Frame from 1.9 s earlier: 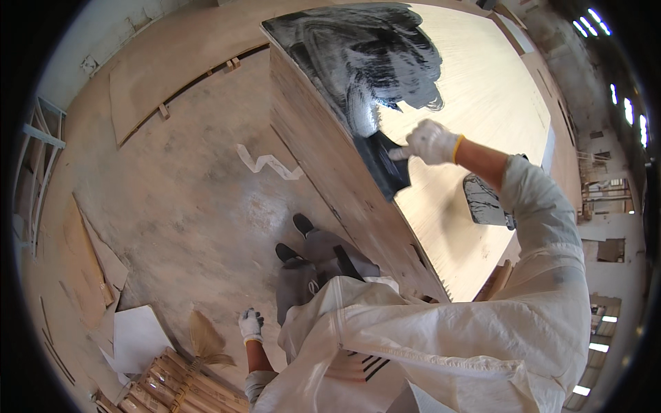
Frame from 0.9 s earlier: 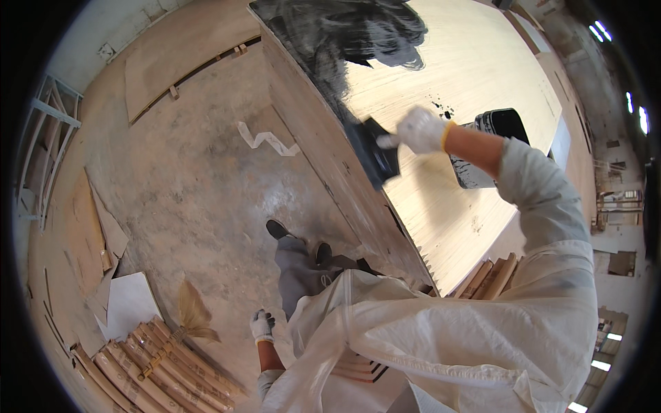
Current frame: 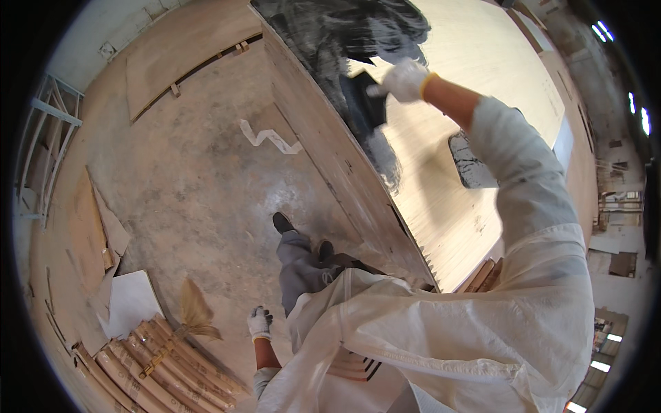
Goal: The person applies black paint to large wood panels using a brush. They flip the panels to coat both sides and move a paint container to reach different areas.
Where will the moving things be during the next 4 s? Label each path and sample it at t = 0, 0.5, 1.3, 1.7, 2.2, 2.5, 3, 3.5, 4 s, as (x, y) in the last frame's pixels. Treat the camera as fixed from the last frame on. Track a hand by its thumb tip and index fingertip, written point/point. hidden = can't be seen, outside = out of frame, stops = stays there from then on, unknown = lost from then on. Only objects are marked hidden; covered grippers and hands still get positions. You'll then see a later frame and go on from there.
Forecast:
wide black paint brush: (364, 99) (364, 106) (407, 165) (383, 155) (395, 173) (413, 195) (397, 81) (337, 75) (312, 30)
left hand: (259, 306)/(261, 305) (258, 293)/(260, 292) (264, 299)/(266, 298) (258, 295)/(260, 294) (259, 299)/(260, 297) (244, 280)/(247, 279) (210, 205)/(213, 205) (305, 95)/(312, 81) (280, 35)/(292, 27)
right hand: (387, 88)/(373, 92) (385, 100)/(379, 99) (421, 164)/(419, 161) (397, 145)/(389, 143) (406, 172)/(406, 166) (427, 198)/(427, 194) (407, 76)/(408, 74) (325, 92)/(343, 86) (296, 45)/(300, 42)

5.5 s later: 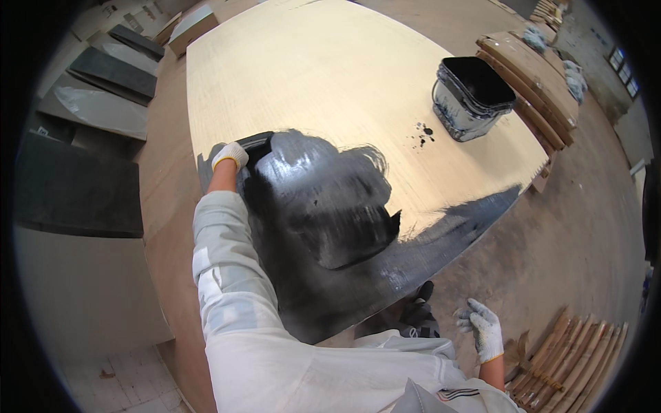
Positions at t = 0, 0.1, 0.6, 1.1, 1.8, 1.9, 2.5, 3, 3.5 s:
wide black paint brush: (254, 147) (273, 150) (255, 143) (273, 143) (284, 133) (327, 138) (318, 140) (312, 128) (316, 143)
left hand: (238, 157)/(237, 156) (250, 159)/(248, 159) (248, 147)/(247, 145) (247, 151)/(245, 151) (266, 140)/(266, 140) (306, 139)/(307, 138) (297, 141)/(303, 135) (293, 134)/(297, 130) (291, 144)/(291, 141)
right hand: (473, 315)/(471, 302) (477, 328)/(476, 316) (479, 333)/(478, 321) (477, 333)/(476, 324) (483, 323)/(480, 314) (483, 323)/(482, 314) (489, 321)/(488, 312) (491, 317)/(490, 306) (499, 322)/(498, 313)

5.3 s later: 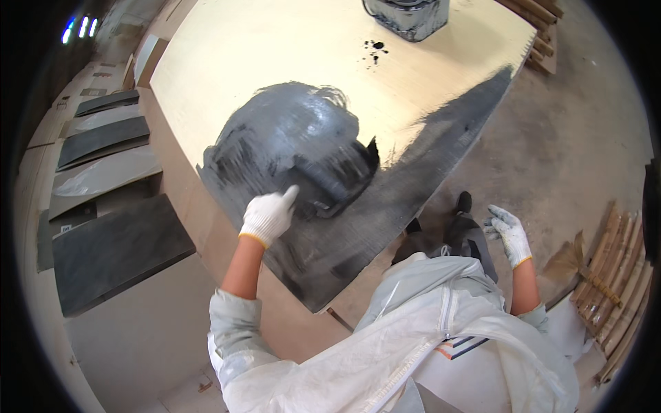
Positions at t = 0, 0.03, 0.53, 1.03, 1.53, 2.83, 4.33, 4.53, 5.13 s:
wide black paint brush: (313, 186) (325, 174) (358, 155) (366, 140) (426, 99) (391, 6) outside outside outside
square bucket of black paint: (407, 15) (407, 15) (407, 15) (407, 15) (407, 15) outside outside outside outside
left hand: (287, 213)/(290, 195) (301, 201)/(304, 183) (344, 187)/(341, 168) (356, 163)/(349, 157) (459, 114)/(437, 113) (426, 2)/(420, 11) outside outside outside
right hand: (495, 221)/(492, 209) (496, 220)/(493, 208) (528, 212)/(523, 202) (546, 167)/(538, 157) (490, 109)/(473, 100) outside outside outside outside

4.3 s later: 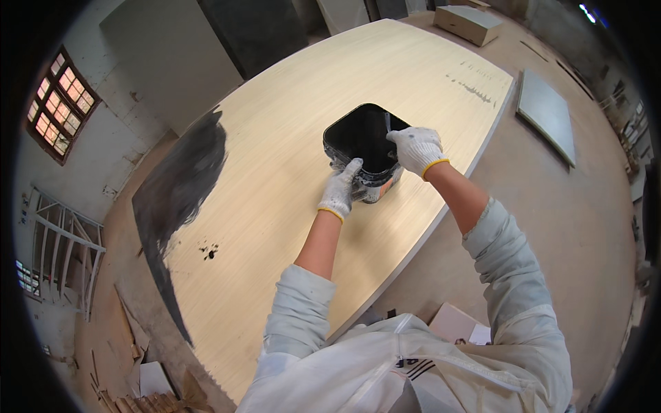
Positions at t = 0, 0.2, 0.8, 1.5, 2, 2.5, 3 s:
wide black paint brush: (391, 132) (412, 108) (455, 76) (366, 103) (192, 241) (286, 142) (233, 191)
square bucket of black paint: (366, 152) (387, 128) (439, 91) (431, 96) stops
left hand: (358, 160)/(358, 163) (385, 137)/(384, 140) (446, 102)/(439, 103) (329, 262)/(320, 257) (284, 357)/(274, 355) (274, 360)/(268, 359) (273, 367)/(267, 367)
right hand: (400, 148)/(394, 139) (432, 124)/(421, 117) (476, 90)/(466, 84) (389, 110)/(382, 99) (200, 248)/(203, 244) (286, 152)/(286, 148) (254, 186)/(252, 183)

